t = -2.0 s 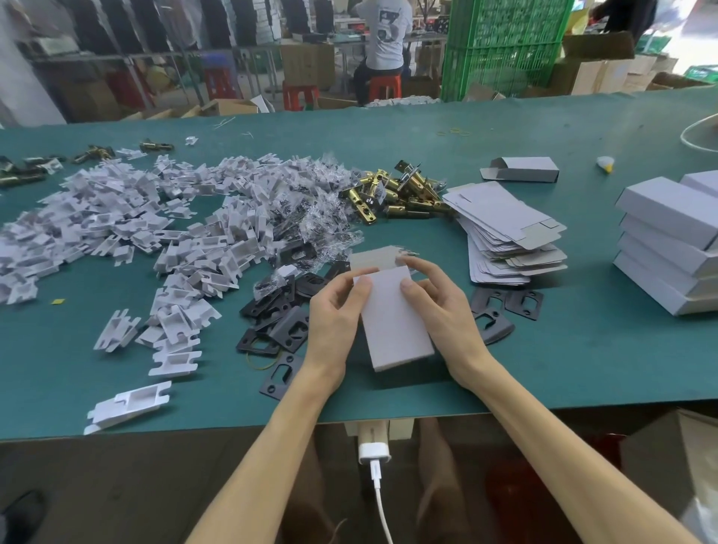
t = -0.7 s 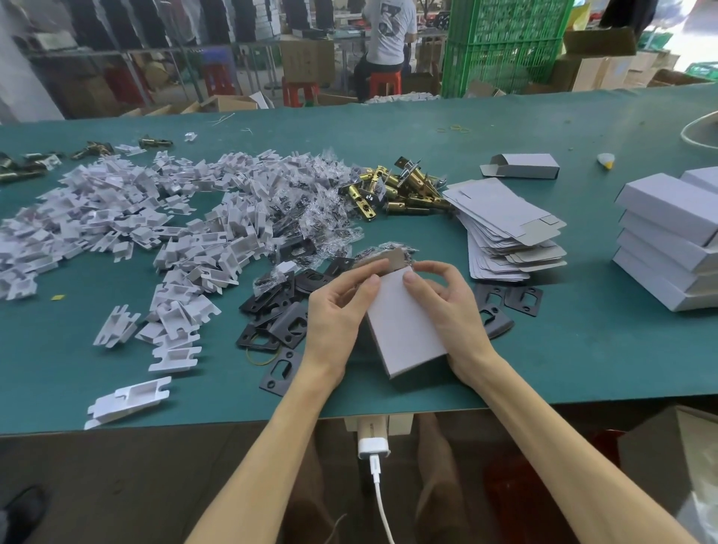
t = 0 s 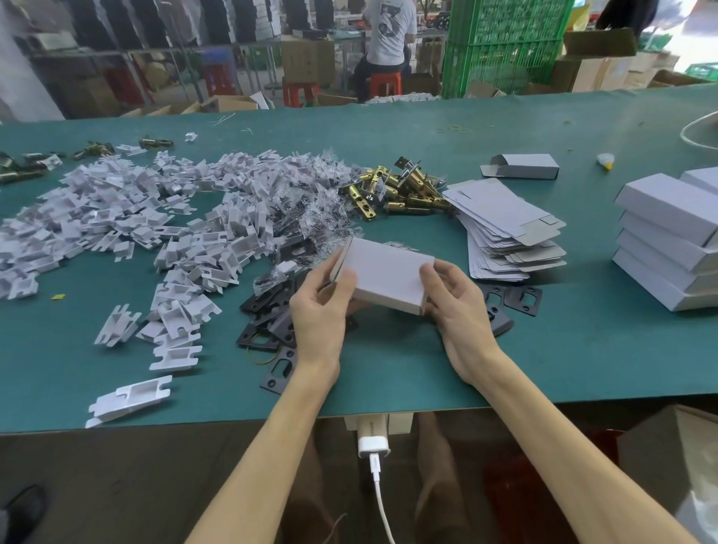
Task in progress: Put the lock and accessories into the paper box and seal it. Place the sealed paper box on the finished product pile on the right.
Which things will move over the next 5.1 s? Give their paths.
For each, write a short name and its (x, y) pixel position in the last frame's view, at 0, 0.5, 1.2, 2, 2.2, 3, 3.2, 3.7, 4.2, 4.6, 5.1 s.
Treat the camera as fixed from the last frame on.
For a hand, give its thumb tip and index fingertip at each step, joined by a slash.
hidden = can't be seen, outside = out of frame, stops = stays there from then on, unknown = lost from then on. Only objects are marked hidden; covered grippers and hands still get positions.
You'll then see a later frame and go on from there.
white paper box: (385, 276) (390, 281) (384, 281) (380, 284) (378, 290) (498, 259) (576, 272) (617, 306) (648, 290) stops
left hand: (349, 269)/(343, 250) (351, 267)/(347, 256) (336, 266)/(361, 260) (347, 269)/(339, 245) (342, 268)/(339, 246) (355, 268)/(377, 264) (356, 271)/(383, 274) (358, 274)/(383, 279) (359, 274)/(385, 279) (361, 274)/(386, 282) (361, 275)/(387, 286)
right hand: (425, 265)/(416, 263) (429, 265)/(420, 252) (421, 268)/(413, 258) (408, 271)/(404, 265) (401, 276)/(405, 259) (481, 267)/(497, 229) (556, 278)/(579, 250) (528, 302)/(516, 281) (576, 298)/(561, 277) (565, 258)/(561, 250) (500, 251)/(515, 250)

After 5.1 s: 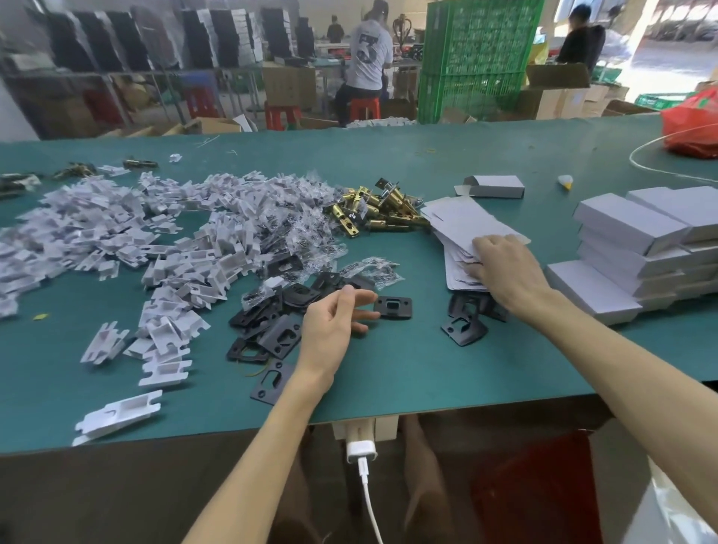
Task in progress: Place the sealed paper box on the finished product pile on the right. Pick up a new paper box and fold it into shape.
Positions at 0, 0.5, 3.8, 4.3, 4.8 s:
white paper box: (471, 224) (376, 265) (344, 284) (345, 279) (357, 303)
left hand: (346, 288)/(370, 297) (346, 281)/(362, 278) unknown
right hand: (474, 263)/(487, 262) (425, 267)/(413, 265) (386, 306)/(376, 289) (383, 310)/(376, 294) (383, 305)/(371, 310)

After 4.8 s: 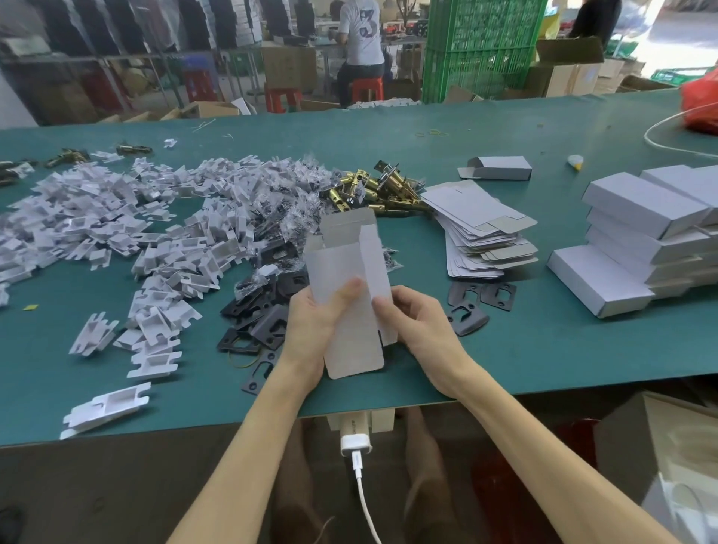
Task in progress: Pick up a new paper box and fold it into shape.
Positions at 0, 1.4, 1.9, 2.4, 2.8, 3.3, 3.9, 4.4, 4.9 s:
white paper box: (350, 292) (376, 328) (386, 345) (354, 303) (386, 284) (390, 288) (382, 289) stops
left hand: (364, 263)/(360, 268) (368, 282)/(382, 260) (361, 279)/(379, 263) (306, 267)/(308, 246) (334, 278)/(330, 264) (336, 269)/(333, 255) (323, 272)/(319, 253) (318, 273)/(321, 252) (327, 276)/(314, 246)
right hand: (378, 294)/(366, 299) (393, 286)/(385, 267) (389, 287)/(381, 288) (370, 302)/(368, 281) (414, 276)/(419, 274) (418, 278)/(411, 281) (415, 282)/(404, 279) (412, 282)/(402, 280) (408, 282)/(400, 285)

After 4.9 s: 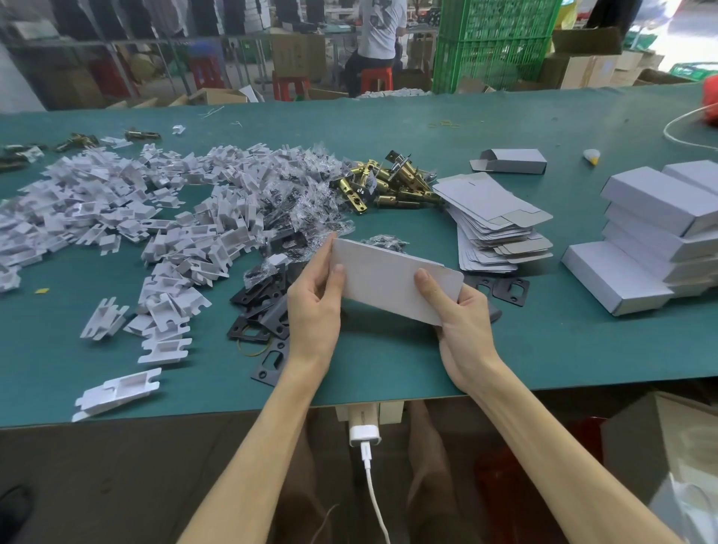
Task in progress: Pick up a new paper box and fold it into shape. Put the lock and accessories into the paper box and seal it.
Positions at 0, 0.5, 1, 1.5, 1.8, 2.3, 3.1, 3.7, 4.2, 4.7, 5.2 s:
white paper box: (393, 280) (397, 281) (391, 279) (395, 265) (362, 250) (319, 220) (322, 227) (344, 222) (368, 239) (392, 268) (390, 270)
brass door latch: hidden hidden hidden hidden hidden hidden hidden hidden (412, 206) (436, 248) (421, 157)
left hand: (338, 266)/(325, 236) (349, 274)/(336, 241) (339, 268)/(357, 260) (367, 267)/(385, 270) (353, 255)/(361, 262) (307, 222)/(322, 231) (310, 229)/(323, 232) (343, 229)/(342, 230) (371, 250)/(363, 248) (393, 293)/(384, 270) (392, 288)/(381, 269)
right hand: (422, 275)/(413, 277) (419, 274)/(409, 277) (381, 304)/(397, 248) (397, 281)/(405, 268) (410, 274)/(400, 269) (372, 213)/(369, 205) (356, 216)/(358, 212) (386, 179)/(384, 187) (429, 177)/(434, 204) (438, 230)/(441, 226) (422, 134)/(429, 115)

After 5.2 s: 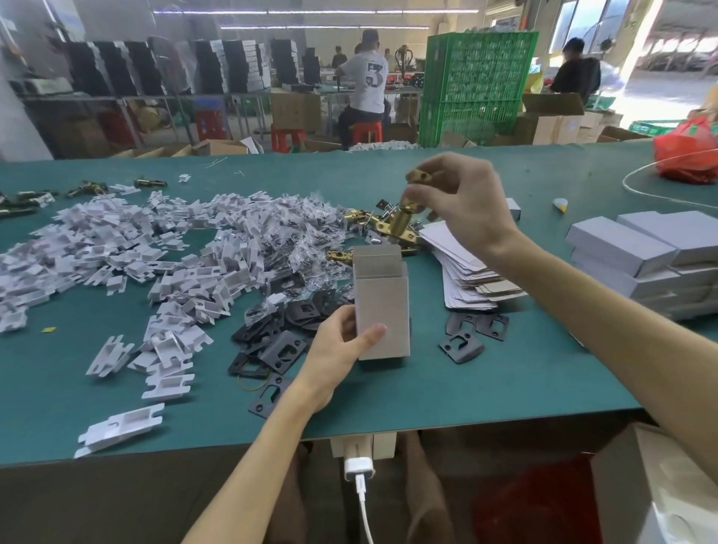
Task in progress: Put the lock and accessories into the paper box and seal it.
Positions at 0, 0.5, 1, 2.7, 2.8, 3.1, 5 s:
brass door latch: (406, 211) (377, 262) hidden hidden hidden hidden hidden
white plastic latch insert: hidden hidden hidden hidden (226, 267) (299, 227) hidden
right hand: (407, 193)/(412, 178) (368, 253)/(372, 243) (371, 282)/(369, 283) (241, 295)/(231, 281) (242, 286)/(228, 275) (309, 230)/(303, 206) (281, 347)/(283, 340)

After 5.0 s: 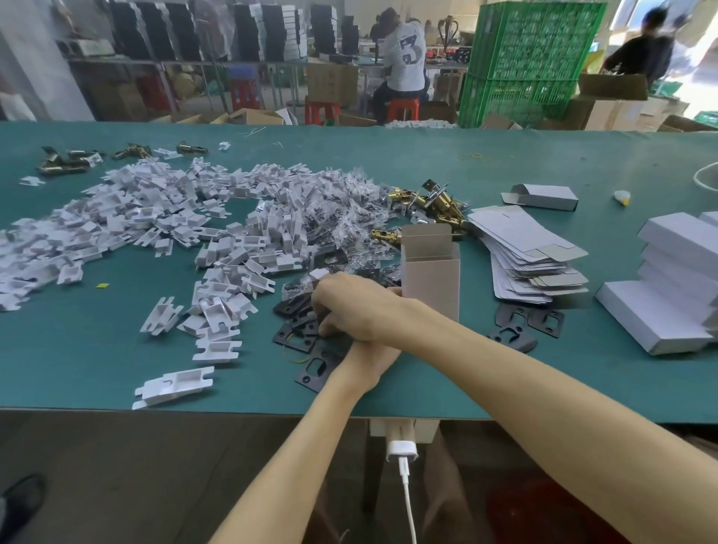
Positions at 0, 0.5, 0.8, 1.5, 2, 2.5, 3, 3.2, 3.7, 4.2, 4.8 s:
white paper box: (431, 280) (431, 292) (432, 294) (433, 302) (412, 281) (381, 274) (390, 275) (389, 275) (393, 275) (406, 280) (422, 295)
black strike plate: (330, 333) (438, 227) (430, 249) hidden hidden hidden hidden hidden hidden hidden hidden
small clear bag of screws: hidden hidden hidden hidden hidden hidden hidden (418, 274) (428, 265) (434, 224) (408, 250)
left hand: (391, 340)/(406, 340) (431, 312)/(417, 293) (432, 310)/(420, 293) (433, 310)/(418, 295) (411, 297)/(400, 287) (378, 278)/(382, 279) (386, 282)/(388, 281) (386, 281)/(387, 281) (396, 285)/(391, 282) (417, 287)/(399, 279) (429, 302)/(413, 292)
right hand: (325, 323)/(328, 315) (429, 212)/(421, 212) (421, 236)/(411, 218) (402, 254)/(413, 247) (443, 211)/(440, 209) (391, 278)/(394, 270) (409, 275)/(409, 259) (405, 280)/(402, 269) (416, 275)/(425, 264) (443, 224)/(440, 225) (416, 241)/(413, 232)

